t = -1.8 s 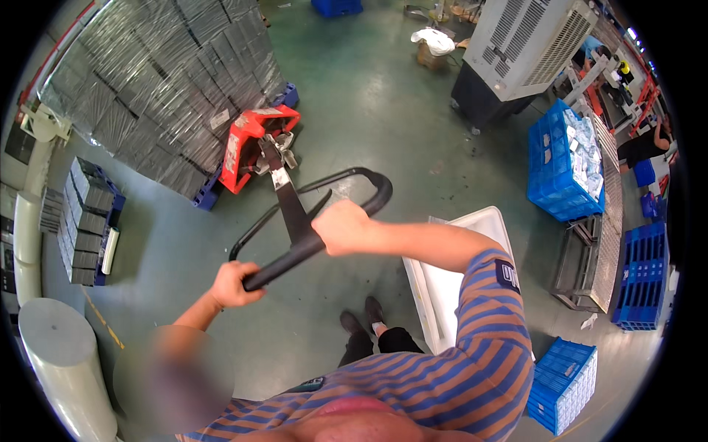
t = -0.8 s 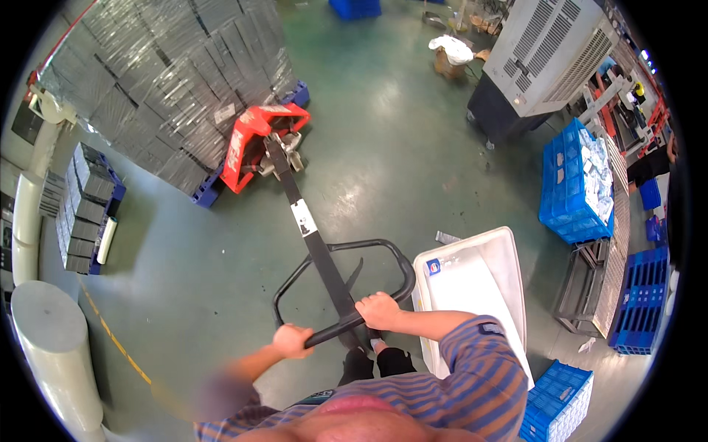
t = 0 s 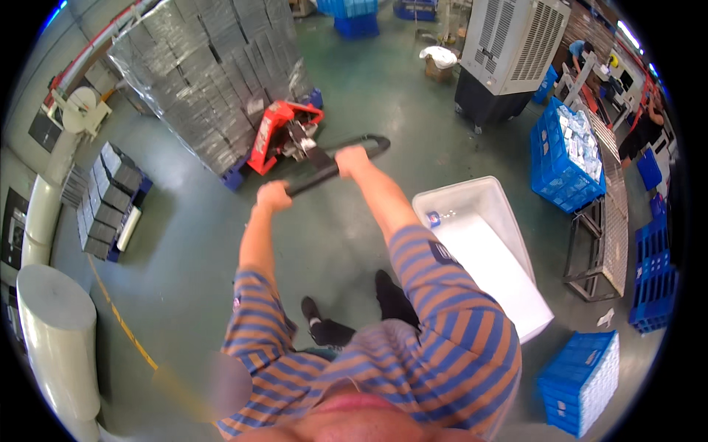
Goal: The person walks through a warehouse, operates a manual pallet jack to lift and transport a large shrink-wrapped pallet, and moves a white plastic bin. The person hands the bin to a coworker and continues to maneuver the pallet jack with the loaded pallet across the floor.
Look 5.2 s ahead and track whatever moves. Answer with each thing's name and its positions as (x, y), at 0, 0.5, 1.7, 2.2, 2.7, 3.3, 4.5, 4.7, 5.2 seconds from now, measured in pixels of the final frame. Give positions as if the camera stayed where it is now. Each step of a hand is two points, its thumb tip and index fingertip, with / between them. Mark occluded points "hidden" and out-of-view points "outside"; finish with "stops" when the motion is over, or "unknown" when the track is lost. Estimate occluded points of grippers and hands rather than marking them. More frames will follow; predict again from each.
red pallet jack with black handle: (306, 145) (283, 188) (284, 353) (282, 422) outside outside hidden hidden hidden
shrink-wrapped pallet of gray boxes: (212, 80) (176, 119) (161, 266) (166, 390) outside hidden hidden hidden hidden
left hand: (288, 207)/(289, 200) (259, 254)/(264, 246) (243, 381)/(243, 374) (245, 433)/(245, 427) outside outside unknown
right hand: (347, 177)/(344, 174) (320, 242)/(318, 237) (300, 389)/(300, 384) outside outside outside unknown

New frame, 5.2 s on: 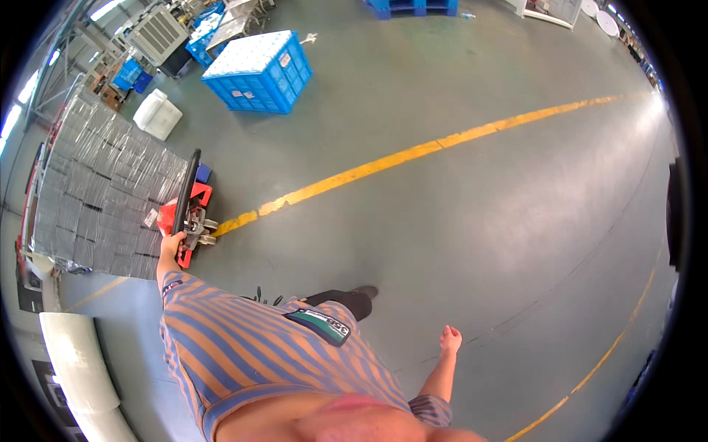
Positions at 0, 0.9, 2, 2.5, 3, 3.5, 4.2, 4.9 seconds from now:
red pallet jack with black handle: (188, 215) (254, 170) (285, 97) (269, 71) (234, 74) (176, 34) (106, 57) (87, 86)
shrink-wrapped pallet of gray boxes: (105, 190) (165, 101) (181, 23) (161, 28) (143, 44) (111, 36) (63, 69) (52, 101)
left hand: (184, 237)/(182, 245) (254, 246)/(244, 255) (359, 151)/(345, 163) (349, 119)/(334, 126) (301, 106)/(284, 115) (202, 36)/(181, 44) (68, 87)/(64, 91) (42, 135)/(38, 139)
right hand: (447, 328)/(448, 330) (476, 187)/(478, 189) (364, 87)/(320, 66) (347, 63)/(338, 62) (311, 57)/(300, 56) (234, 11)/(226, 4) (98, 52)/(103, 46) (73, 85)/(77, 79)

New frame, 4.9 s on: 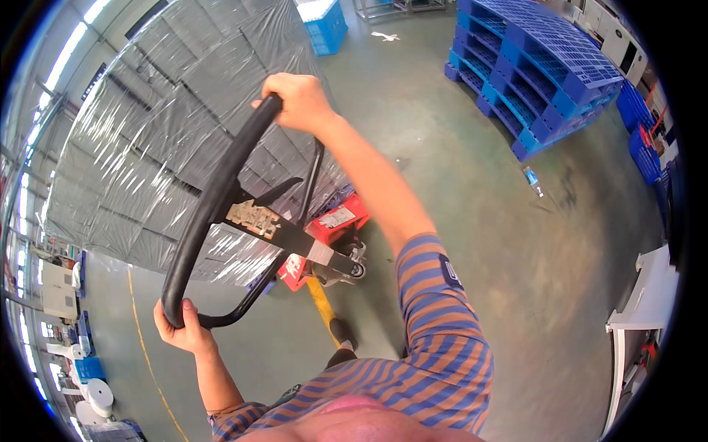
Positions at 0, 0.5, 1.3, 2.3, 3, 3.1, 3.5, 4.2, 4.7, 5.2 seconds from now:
red pallet jack with black handle: (316, 252) (256, 295) (295, 360) (348, 355) (359, 287) (358, 276) (368, 240) (359, 197) (344, 193) (319, 207)
shrink-wrapped pallet of gray boxes: (183, 149) (156, 177) (222, 275) (223, 322) (234, 264) (232, 252) (265, 221) (286, 193) (289, 190) (255, 190)
left hand: (185, 299)/(170, 292) (149, 264)/(139, 255) (245, 283)/(232, 279) (264, 246)/(253, 237) (279, 211)/(265, 207) (281, 209)/(268, 206) (282, 212)/(272, 211) (296, 216)/(287, 218) (293, 237)/(289, 241) (288, 266)/(287, 273)
right hand: (257, 104)/(274, 94) (318, 215)/(328, 199) (452, 358)/(466, 355) (430, 338)/(446, 336) (427, 215)/(436, 211) (423, 200)/(433, 197) (399, 152)/(406, 149) (339, 123)/(342, 118) (295, 143)/(296, 138) (272, 175)/(271, 168)

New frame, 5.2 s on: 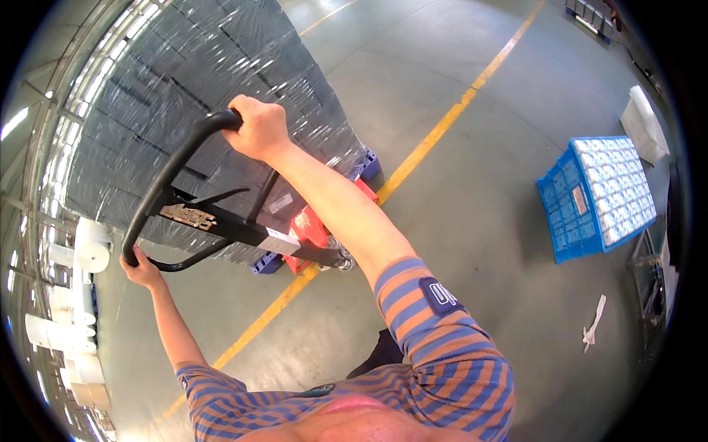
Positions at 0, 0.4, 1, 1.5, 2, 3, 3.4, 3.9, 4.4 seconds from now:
red pallet jack with black handle: (277, 240) (285, 207) (285, 210) (282, 201) (281, 193) (285, 182) (295, 186) (319, 181) (284, 164)
shrink-wrapped pallet of gray boxes: (205, 122) (228, 112) (239, 108) (228, 107) (228, 107) (246, 97) (257, 89) (233, 159) (241, 135)
left hand: (133, 245)/(132, 246) (149, 218)/(149, 225) (159, 242)/(158, 253) (157, 237)/(158, 241) (160, 241)/(158, 250) (174, 205)/(171, 218) (204, 174)/(203, 183) (238, 230)/(236, 237) (221, 211)/(220, 214)
right hand: (227, 124)/(236, 112) (247, 110)/(253, 99) (242, 134)/(249, 122) (239, 127)/(245, 113) (240, 119)/(243, 106) (244, 99)/(248, 89) (242, 113)/(248, 101) (278, 95)/(282, 87) (278, 105)/(281, 97)

